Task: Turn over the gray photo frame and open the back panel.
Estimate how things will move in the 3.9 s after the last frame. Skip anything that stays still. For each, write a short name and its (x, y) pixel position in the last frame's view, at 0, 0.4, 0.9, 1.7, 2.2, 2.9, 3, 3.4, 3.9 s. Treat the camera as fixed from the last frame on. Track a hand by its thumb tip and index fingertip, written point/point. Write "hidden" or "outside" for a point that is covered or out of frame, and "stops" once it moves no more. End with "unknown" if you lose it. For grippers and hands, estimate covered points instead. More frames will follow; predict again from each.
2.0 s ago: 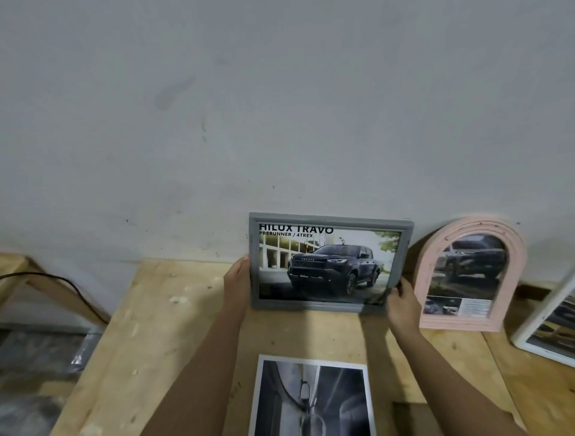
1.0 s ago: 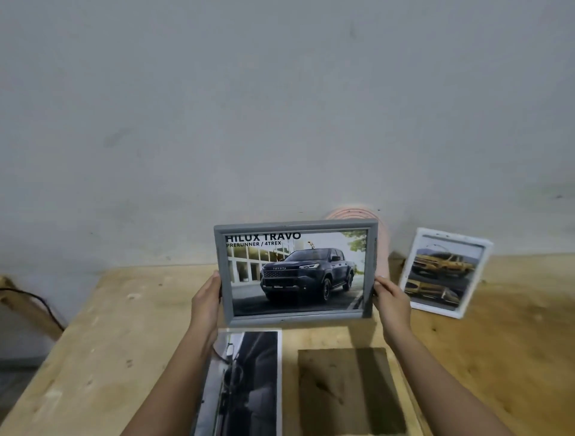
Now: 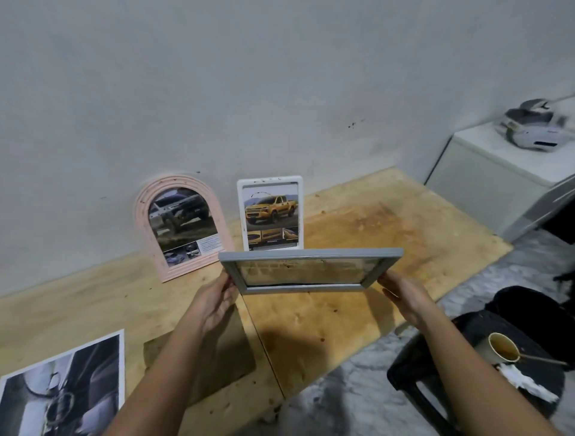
gray photo frame: (309, 271) (309, 274) (317, 298) (307, 310) (314, 306) stops
stained cardboard back panel: hidden hidden (317, 288) (309, 303) (306, 298) (300, 293) (298, 292) (299, 287) (302, 286)
left hand: (228, 270)/(242, 277) (232, 274)/(246, 279) (243, 291)/(243, 277) (257, 308)/(250, 288) (281, 362)/(244, 304) (280, 358)/(244, 304) stops
right hand: (383, 271)/(376, 271) (382, 275)/(374, 272) (378, 277)/(371, 270) (362, 303)/(363, 282) (274, 298)/(264, 278) (255, 311)/(245, 281) (254, 310)/(246, 286) (252, 305)/(247, 281) (251, 301)/(244, 283)

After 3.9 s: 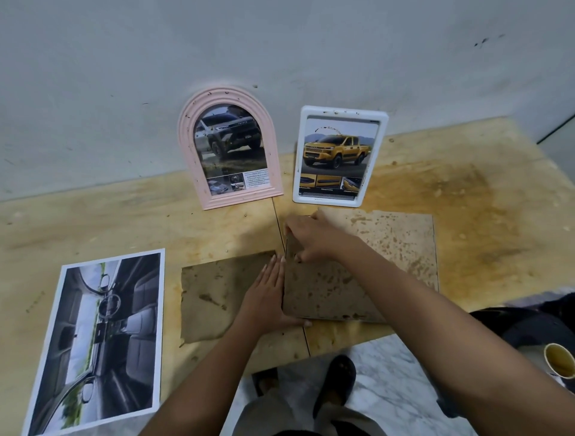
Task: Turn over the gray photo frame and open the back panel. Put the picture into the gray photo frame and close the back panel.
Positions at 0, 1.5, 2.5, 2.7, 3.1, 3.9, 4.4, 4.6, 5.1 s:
stained cardboard back panel: (361, 265) (383, 182) (536, 252) (524, 247) (488, 227) stops
Hilux Travo truck picture: hidden (360, 275) (360, 275) (360, 275) (360, 275) (360, 272) (371, 269) (381, 271) (375, 263)
left hand: (314, 321)/(284, 254) (326, 325)/(282, 255) (330, 320)/(288, 255) (328, 320)/(287, 256) (333, 323)/(289, 257) (334, 322)/(287, 256) (337, 324)/(288, 255) (338, 323)/(287, 255) (330, 321)/(297, 262)
right hand: (294, 256)/(289, 235) (411, 97)/(425, 85) (508, 287)/(499, 281) (472, 257)/(473, 253) (442, 259)/(445, 258) (400, 262)/(420, 264) (431, 250)/(430, 249) (445, 252)/(443, 253) (442, 251)/(438, 252)

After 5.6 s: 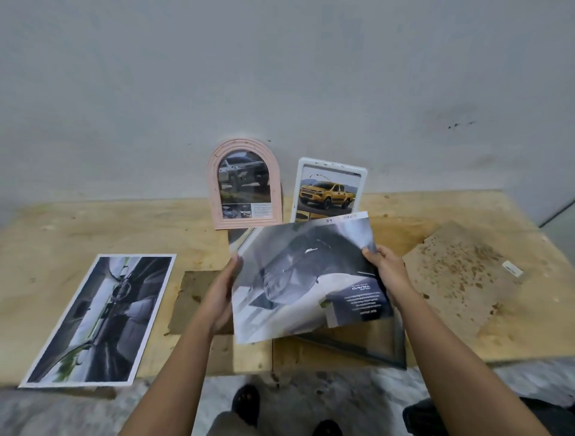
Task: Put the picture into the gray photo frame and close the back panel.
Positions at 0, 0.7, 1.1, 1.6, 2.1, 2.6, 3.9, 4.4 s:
Hilux Travo truck picture: (310, 277) (90, 229) outside outside outside outside stops
white-bordered car interior picture: (108, 315) (108, 315) (108, 315) (108, 315) (108, 315) (129, 320) (116, 263) (166, 197)
left hand: (243, 258)/(261, 261) (57, 262)/(72, 255) outside outside outside (30, 331)/(10, 309) (43, 304)/(42, 309) (112, 184)/(133, 178)
right hand: (361, 248)/(358, 250) (140, 219)/(142, 212) (47, 280)/(49, 277) (37, 314)/(40, 298) (89, 291)/(99, 280) (114, 312)/(159, 303) (134, 250)/(135, 240) (175, 232)/(159, 221)

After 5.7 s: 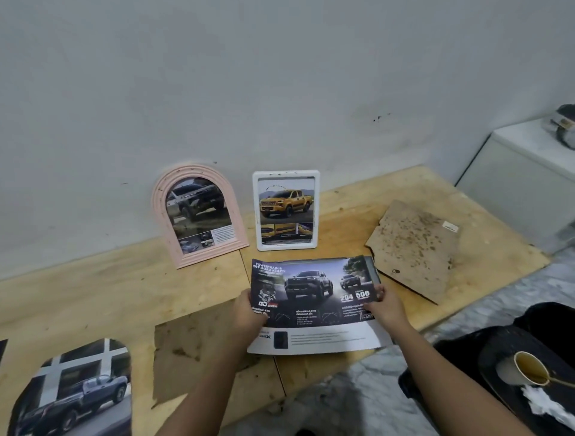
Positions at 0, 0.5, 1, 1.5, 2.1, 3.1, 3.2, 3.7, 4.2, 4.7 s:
stained cardboard back panel: (416, 248) (416, 248) (416, 248) (416, 248) (416, 248) (396, 275) (388, 279) (322, 299) (322, 306) (322, 308)
white-bordered car interior picture: (316, 305) (323, 307) (325, 308) (324, 309) (270, 267) stops
left hand: (269, 310)/(261, 296) (290, 319)/(278, 290) (296, 324)/(278, 292) (300, 318)/(277, 289) (315, 313)/(280, 292) (298, 298)/(282, 285) (311, 291)/(301, 290) (272, 301)/(276, 288) (263, 296)/(254, 285) (270, 306)/(257, 294)
right hand: (365, 306)/(369, 295) (339, 314)/(348, 290) (343, 307)/(347, 284) (342, 302)/(346, 285) (419, 283)/(455, 293) (395, 316)/(402, 298) (384, 327)/(392, 306) (378, 298)/(372, 296) (388, 328)/(390, 329) (376, 324)/(394, 316)

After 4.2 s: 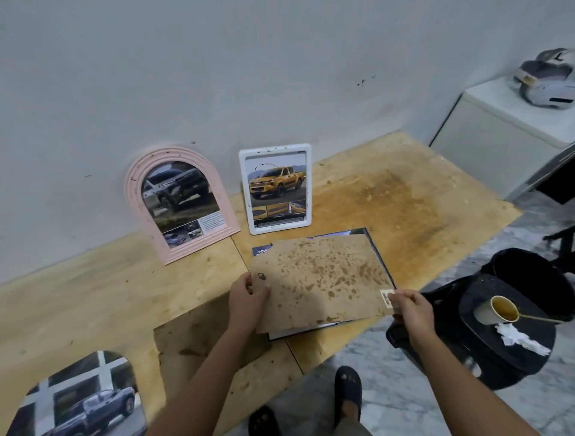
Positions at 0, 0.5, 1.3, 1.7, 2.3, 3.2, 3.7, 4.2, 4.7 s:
stained cardboard back panel: (322, 282) (323, 282) (327, 277) (328, 275) (326, 275) (328, 274) (324, 271) stops
left hand: (267, 283)/(254, 272) (275, 291)/(258, 281) (280, 285)/(263, 271) (318, 289)/(276, 271) (317, 286)/(275, 272) (335, 300)/(279, 270) (331, 298)/(284, 268) (331, 312)/(282, 271) (336, 306)/(286, 267)
right hand: (392, 295)/(393, 296) (380, 293)/(394, 283) (370, 302)/(394, 285) (348, 302)/(368, 265) (345, 302)/(364, 265) (340, 308)/(366, 264) (338, 303)/(364, 261) (367, 289)/(391, 267) (360, 294)/(393, 266)

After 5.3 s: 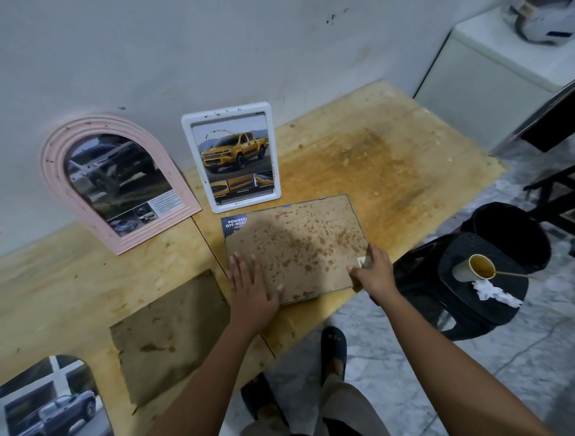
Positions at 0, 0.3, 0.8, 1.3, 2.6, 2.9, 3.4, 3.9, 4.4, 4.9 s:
left hand: (285, 282)/(253, 251) (278, 279)/(251, 259) (279, 283)/(254, 260) (279, 283)/(254, 260) (251, 282)/(235, 260) (251, 282)/(236, 260) (261, 286)/(243, 261) (271, 291)/(246, 271) (275, 290)/(251, 269) (308, 270)/(288, 238)
right hand: (347, 264)/(371, 242) (353, 269)/(372, 254) (353, 270)/(371, 259) (329, 278)/(356, 262) (367, 274)/(374, 277) (368, 275)/(373, 280) (360, 275)/(367, 263) (310, 275)/(320, 251) (312, 279)/(320, 253) (353, 274)/(371, 256)

